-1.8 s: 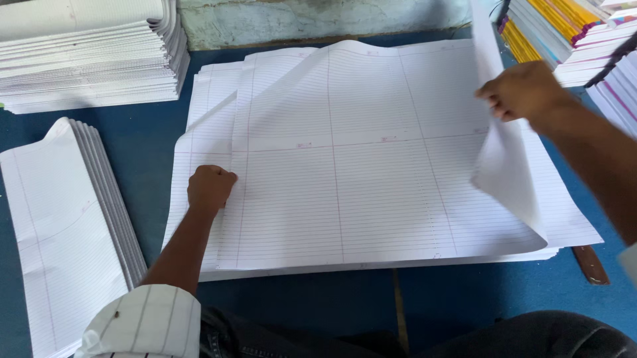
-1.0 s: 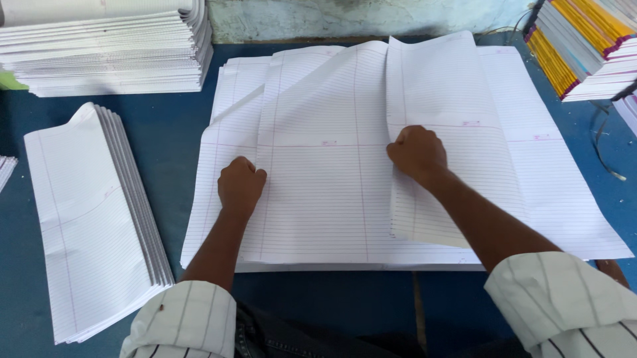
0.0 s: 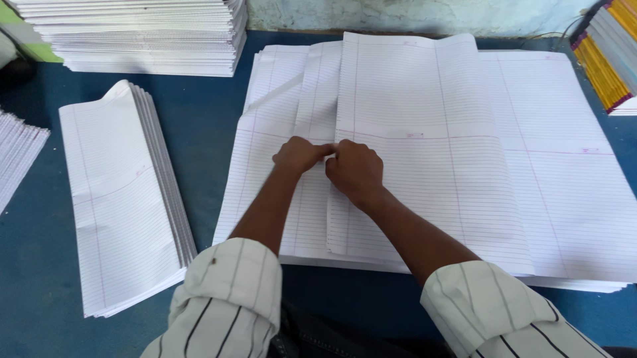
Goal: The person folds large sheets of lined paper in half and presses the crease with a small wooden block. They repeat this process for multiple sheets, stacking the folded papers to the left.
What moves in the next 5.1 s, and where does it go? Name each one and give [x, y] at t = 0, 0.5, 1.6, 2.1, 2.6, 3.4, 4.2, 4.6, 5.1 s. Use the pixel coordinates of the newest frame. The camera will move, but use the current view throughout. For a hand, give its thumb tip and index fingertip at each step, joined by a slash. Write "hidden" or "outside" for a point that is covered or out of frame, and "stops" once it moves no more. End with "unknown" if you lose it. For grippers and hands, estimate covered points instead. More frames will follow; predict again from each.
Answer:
large lined paper sheets: [413, 149] [408, 152] [398, 144] [394, 144] [396, 146] [392, 147] stops
left hand: [337, 149]/[315, 163] [323, 154]/[311, 159] [305, 149]/[298, 154] [301, 148]/[294, 149] [305, 152]/[286, 141] [302, 153]/[279, 142] [297, 154]/[286, 138] [305, 154]/[308, 142] [346, 175]/[324, 146]
right hand: [335, 160]/[339, 158] [325, 161]/[343, 163] [478, 160]/[488, 142] [476, 159]/[486, 140] [478, 157]/[486, 143] [476, 158]/[486, 138] [466, 166]/[483, 139] stops

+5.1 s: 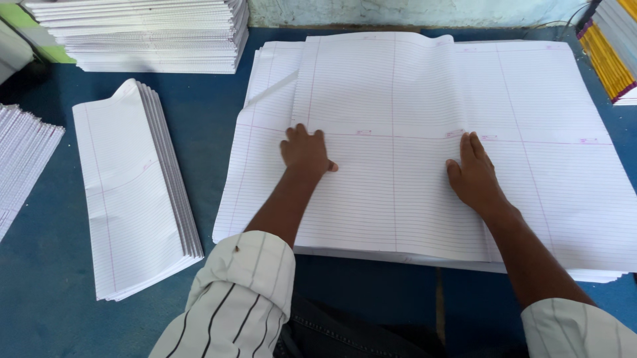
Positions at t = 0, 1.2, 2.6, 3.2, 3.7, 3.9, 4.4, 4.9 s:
small flat wooden block: outside outside outside [520, 152] [471, 183] [474, 190] [480, 181] [478, 156]
left hand: [336, 169]/[315, 142] [362, 187]/[347, 147] [354, 184]/[372, 146] [389, 203]/[375, 146] stops
right hand: [451, 161]/[469, 135] [607, 193]/[614, 192] outside [514, 161]/[509, 143] [465, 191]/[460, 169] [465, 198]/[459, 178] [470, 188]/[467, 167] [471, 166]/[468, 145]

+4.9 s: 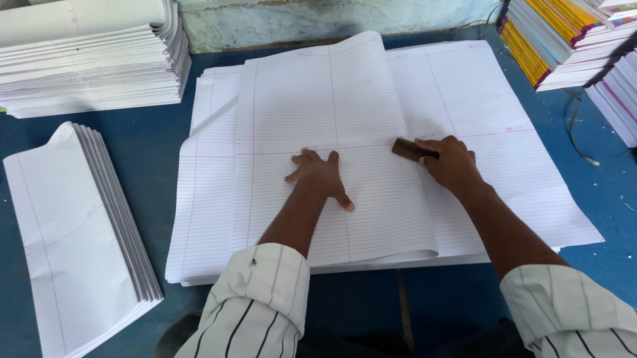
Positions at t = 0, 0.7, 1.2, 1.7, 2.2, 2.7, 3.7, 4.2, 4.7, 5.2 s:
small flat wooden block: [420, 153] [411, 123] [404, 101] [397, 80] [394, 68] [392, 59] [401, 83] [404, 108] [411, 132] [417, 147]
left hand: [351, 210]/[331, 155] [352, 213]/[330, 149] [351, 215]/[330, 149] [350, 218]/[329, 149] [350, 220]/[329, 152] [349, 221]/[330, 153] [350, 219]/[329, 150] [350, 217]/[329, 150] [353, 216]/[327, 155] [358, 215]/[328, 179]
right hand: [422, 161]/[417, 141] [413, 133]/[409, 116] [405, 112]/[405, 95] [399, 92]/[399, 75] [397, 79]/[400, 63] [392, 69]/[396, 55] [401, 95]/[401, 78] [404, 119]/[402, 103] [410, 141]/[407, 125] [415, 156]/[411, 139]

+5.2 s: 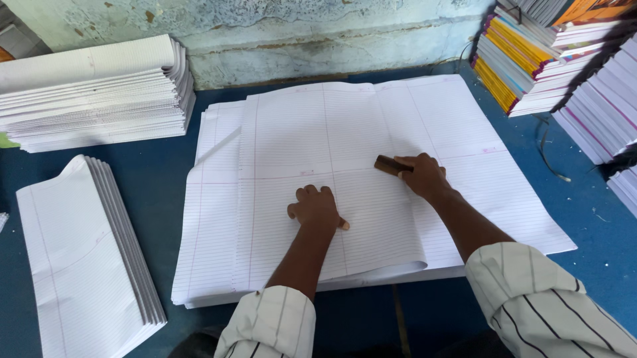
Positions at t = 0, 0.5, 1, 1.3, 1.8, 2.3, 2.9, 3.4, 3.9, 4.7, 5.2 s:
small flat wooden block: [400, 168] [405, 188] [415, 210] [420, 226] [424, 240] [430, 252] [441, 226] [502, 187] [506, 190] [511, 198] [511, 198]
left hand: [349, 231]/[321, 198] [349, 226]/[323, 201] [350, 227]/[323, 201] [349, 227]/[323, 202] [349, 227]/[321, 202] [349, 227]/[322, 202] [349, 226]/[321, 201] [349, 226]/[323, 203] [349, 226]/[321, 202] [344, 231]/[315, 206] [264, 210]/[237, 200]
right hand: [401, 177]/[396, 162] [405, 194]/[397, 179] [418, 214]/[405, 200] [427, 230]/[410, 216] [432, 242]/[415, 234] [438, 251]/[421, 246] [448, 231]/[435, 223] [503, 186]/[506, 167] [502, 191]/[506, 179] [416, 200]/[425, 187] [404, 200]/[415, 189]

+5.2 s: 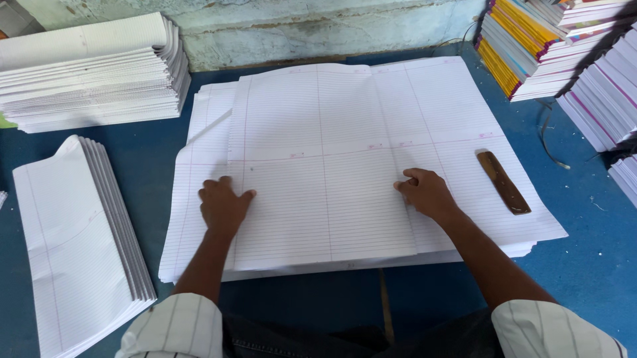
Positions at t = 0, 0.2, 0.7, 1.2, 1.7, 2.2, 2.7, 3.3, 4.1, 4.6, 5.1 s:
large lined paper sheets: [314, 158] [314, 157] [331, 157] [367, 154] [383, 155] [366, 156] [358, 157] [353, 157] [347, 159] stops
left hand: [254, 194]/[229, 183] [246, 195]/[223, 188] [259, 195]/[240, 184] [301, 191]/[279, 179] [303, 187]/[298, 179] [304, 186]/[298, 176] [304, 191]/[310, 178] [326, 176]/[317, 179] [336, 187]/[318, 190] [340, 190]/[317, 190] [329, 189]/[312, 190]
right hand: [396, 184]/[408, 174] [395, 181]/[407, 173] [406, 172]/[414, 172] [439, 156]/[444, 156] [441, 154]/[448, 153] [403, 168]/[418, 156] [369, 190]/[383, 166] [339, 209]/[344, 189] [335, 206]/[333, 198] [376, 168]/[386, 149] [370, 172]/[376, 148]

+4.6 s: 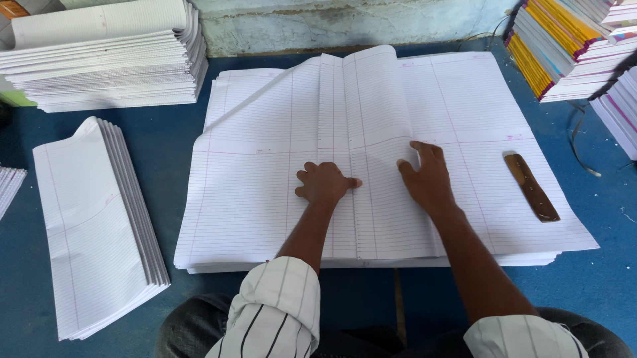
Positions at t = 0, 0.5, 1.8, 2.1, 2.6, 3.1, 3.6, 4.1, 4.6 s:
left hand: [362, 184]/[338, 183] [350, 182]/[333, 183] [331, 182]/[320, 167] [330, 181]/[320, 167] [327, 181]/[322, 172] [327, 174]/[322, 171] [329, 168]/[318, 177] [327, 169]/[317, 174] [330, 168]/[332, 162]
right hand: [401, 163]/[412, 144] [395, 167]/[401, 143] [389, 166]/[398, 143] [391, 162]/[403, 141] [390, 165]/[401, 143] [387, 168]/[400, 144] stops

